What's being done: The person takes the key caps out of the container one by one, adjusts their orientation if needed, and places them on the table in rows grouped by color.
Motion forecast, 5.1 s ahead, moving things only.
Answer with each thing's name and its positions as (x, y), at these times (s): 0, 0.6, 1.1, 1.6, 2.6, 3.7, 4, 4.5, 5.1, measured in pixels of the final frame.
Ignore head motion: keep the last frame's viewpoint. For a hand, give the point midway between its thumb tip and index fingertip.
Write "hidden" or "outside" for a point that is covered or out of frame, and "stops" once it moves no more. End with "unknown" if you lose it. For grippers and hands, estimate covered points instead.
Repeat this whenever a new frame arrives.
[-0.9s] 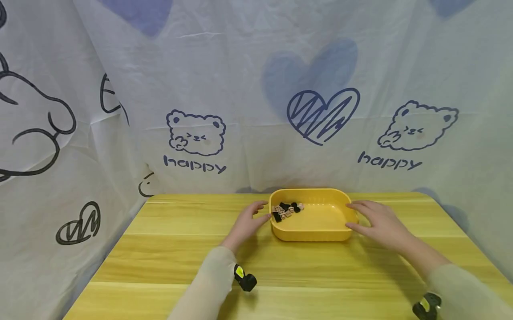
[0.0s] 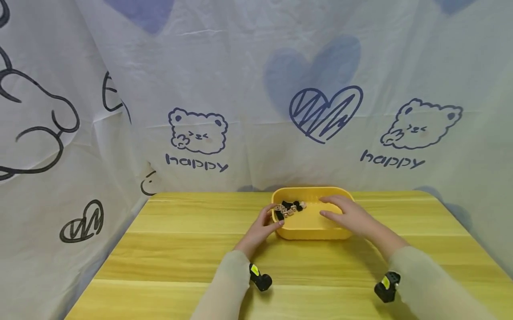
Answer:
pale pink keycap: hidden hidden hidden hidden hidden (299, 212) (297, 216) (299, 227) (293, 249)
right hand: (314, 202) (299, 202) (287, 211) (282, 212) (285, 217) (292, 210) (292, 214) (295, 223) (290, 245)

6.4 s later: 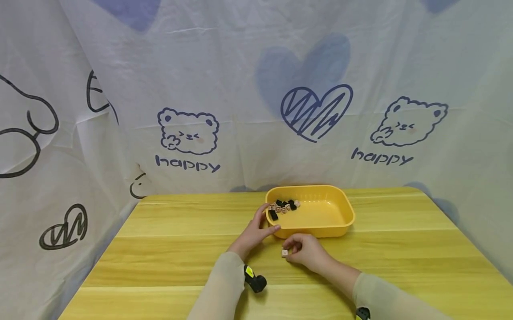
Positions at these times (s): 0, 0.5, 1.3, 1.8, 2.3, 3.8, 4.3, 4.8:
right hand: (281, 248) (284, 248) (287, 212) (281, 205) (280, 207) (279, 217) (278, 213) (277, 206)

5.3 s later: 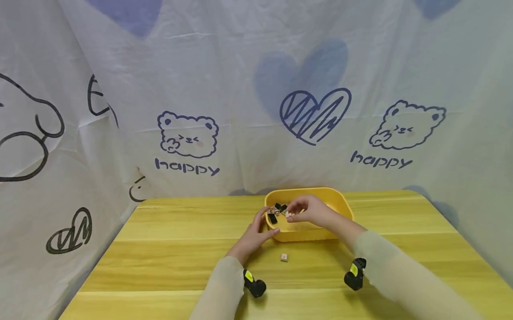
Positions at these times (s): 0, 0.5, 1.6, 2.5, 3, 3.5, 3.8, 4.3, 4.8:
pale pink keycap: (289, 214) (295, 225) (295, 255) stops
right hand: (283, 212) (289, 222) (291, 251) (289, 255) (291, 251) (292, 230) (290, 217) (285, 210) (282, 212)

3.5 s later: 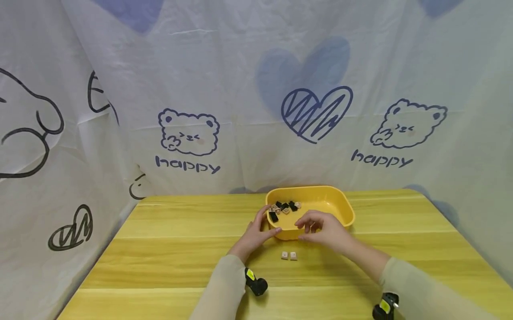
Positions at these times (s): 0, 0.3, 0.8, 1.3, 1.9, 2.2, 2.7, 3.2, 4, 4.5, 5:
pale pink keycap: hidden hidden hidden hidden hidden hidden hidden hidden (289, 210) (299, 222) (306, 247)
right hand: (292, 229) (291, 215) (286, 208) (282, 210) (282, 213) (281, 213) (277, 214) (278, 215) (283, 207) (293, 219) (300, 242)

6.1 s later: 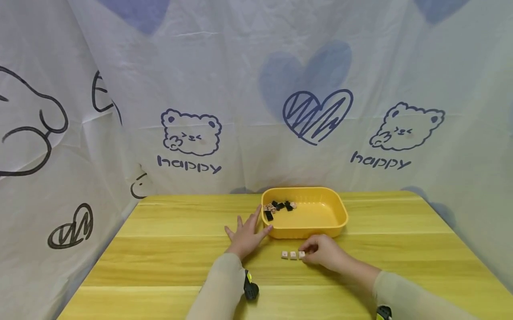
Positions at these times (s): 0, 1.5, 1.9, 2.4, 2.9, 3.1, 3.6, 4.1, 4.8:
right hand: (297, 251) (300, 249) (298, 249) (295, 216) (279, 202) (275, 204) (272, 211) (272, 213) (275, 216)

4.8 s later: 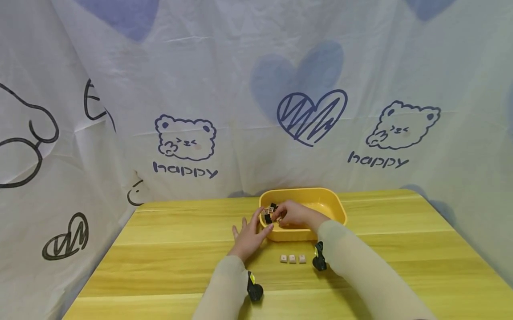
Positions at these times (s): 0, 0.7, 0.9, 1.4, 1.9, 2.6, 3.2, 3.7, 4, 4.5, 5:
pale pink keycap: (279, 219) (279, 213) (281, 211) (286, 223) (303, 242) (313, 253) (311, 258) stops
right hand: (273, 219) (274, 210) (276, 209) (282, 221) (297, 241) (306, 250) (305, 253) (305, 254) (305, 254) (307, 252) (302, 238)

